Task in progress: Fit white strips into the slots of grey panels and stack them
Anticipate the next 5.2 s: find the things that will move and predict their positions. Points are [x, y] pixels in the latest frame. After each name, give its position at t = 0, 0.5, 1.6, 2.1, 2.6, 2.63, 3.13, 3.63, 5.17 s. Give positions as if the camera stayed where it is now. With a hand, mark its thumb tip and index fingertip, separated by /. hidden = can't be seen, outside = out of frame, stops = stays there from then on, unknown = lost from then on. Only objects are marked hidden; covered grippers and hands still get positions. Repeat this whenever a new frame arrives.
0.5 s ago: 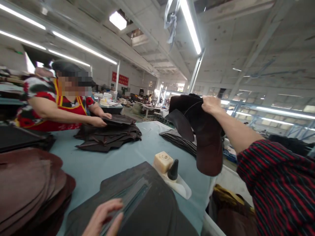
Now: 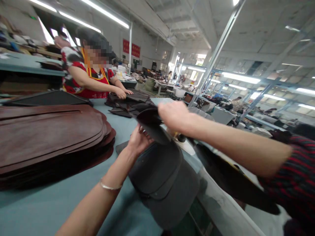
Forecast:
bunch of grey slotted panels: [182, 134] [151, 172] [170, 150] [174, 148] [176, 148] [176, 147] [182, 150] [174, 154] [87, 194]
grey slotted panel: hidden [140, 165] [161, 136] [162, 137] [164, 138] [164, 137] [163, 143] [203, 126] outside
left hand: [142, 124]/[150, 124] [123, 177]/[112, 172] [144, 143]/[136, 141] unknown
right hand: [161, 113]/[164, 111] [164, 169]/[170, 160] [176, 145]/[178, 142] [151, 141]/[157, 138] [153, 143]/[155, 140] [154, 142]/[156, 140] [166, 137]/[163, 140] [199, 130]/[195, 127] [127, 197]/[123, 197]

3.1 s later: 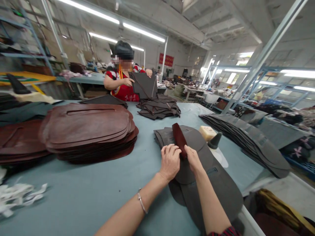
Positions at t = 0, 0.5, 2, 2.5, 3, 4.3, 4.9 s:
bunch of grey slotted panels: [204, 167] [192, 170] [38, 230] stops
grey slotted panel: [181, 152] [242, 140] outside outside outside outside outside
white strip: hidden hidden hidden hidden hidden [7, 204] outside
left hand: [179, 156]/[182, 153] [180, 163]/[180, 158] outside outside outside/[20, 235] outside outside
right hand: [185, 145]/[182, 149] [233, 144]/[228, 140] [130, 204]/[128, 201] [123, 217]/[130, 201] [124, 192]/[131, 180] [21, 202]/[16, 199] [26, 206]/[43, 204]

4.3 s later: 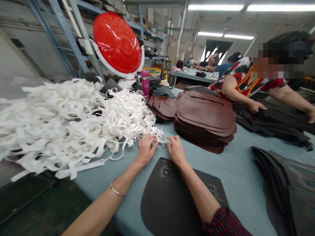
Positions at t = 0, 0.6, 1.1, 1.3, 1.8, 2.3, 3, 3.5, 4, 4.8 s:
white strip: [162, 140] [168, 145] [180, 160] [187, 155] [188, 157] [186, 167] [196, 182] [193, 180] [190, 176] [186, 192]
thin white strip: hidden hidden hidden hidden [182, 153] [178, 146] [173, 134] [170, 130] stops
left hand: [156, 143]/[157, 142] [148, 139]/[148, 132] [166, 150]/[165, 140] [182, 164]/[182, 154] [184, 153]/[184, 157] [184, 152]/[181, 157] [181, 146]/[171, 132] [196, 180]/[195, 176] [196, 181]/[195, 168] [165, 176]/[164, 180]
right hand: [168, 143]/[165, 140] [183, 151]/[186, 155] [197, 156]/[199, 154] [198, 152]/[200, 151] [202, 161]/[198, 171] [198, 164]/[197, 170] [200, 166]/[197, 172] [199, 172]/[199, 179] [196, 177]/[199, 187] [211, 205]/[209, 210]

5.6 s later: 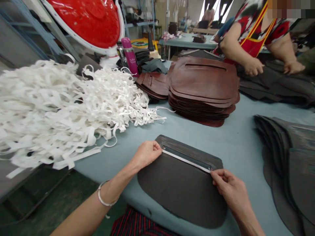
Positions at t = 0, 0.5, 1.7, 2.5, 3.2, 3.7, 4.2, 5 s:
grey slotted panel: [182, 184] [182, 184] [182, 184] [183, 181] [175, 170] [184, 148] [178, 144] [174, 167]
white strip: [186, 161] [186, 161] [184, 160] [190, 163] [181, 150] [181, 149] [181, 152] [182, 153]
left hand: [160, 151]/[160, 153] [161, 150]/[160, 150] [184, 173]/[198, 166] [168, 144]/[166, 135] [164, 131]/[163, 121] [164, 141]/[169, 140] [160, 136]/[166, 133] [162, 140]/[168, 135]
right hand: [211, 170]/[213, 178] [211, 170]/[213, 176] [213, 173]/[207, 168] [187, 162]/[186, 156] [194, 162]/[193, 162] [174, 147]/[174, 141] [165, 140]/[164, 131] [173, 148]/[171, 144]

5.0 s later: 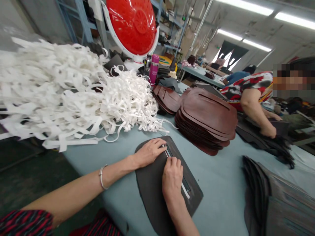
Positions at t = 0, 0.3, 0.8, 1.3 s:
right hand: [169, 164]/[168, 159] [169, 164]/[168, 160] [187, 199]/[183, 193] [170, 165]/[168, 161]

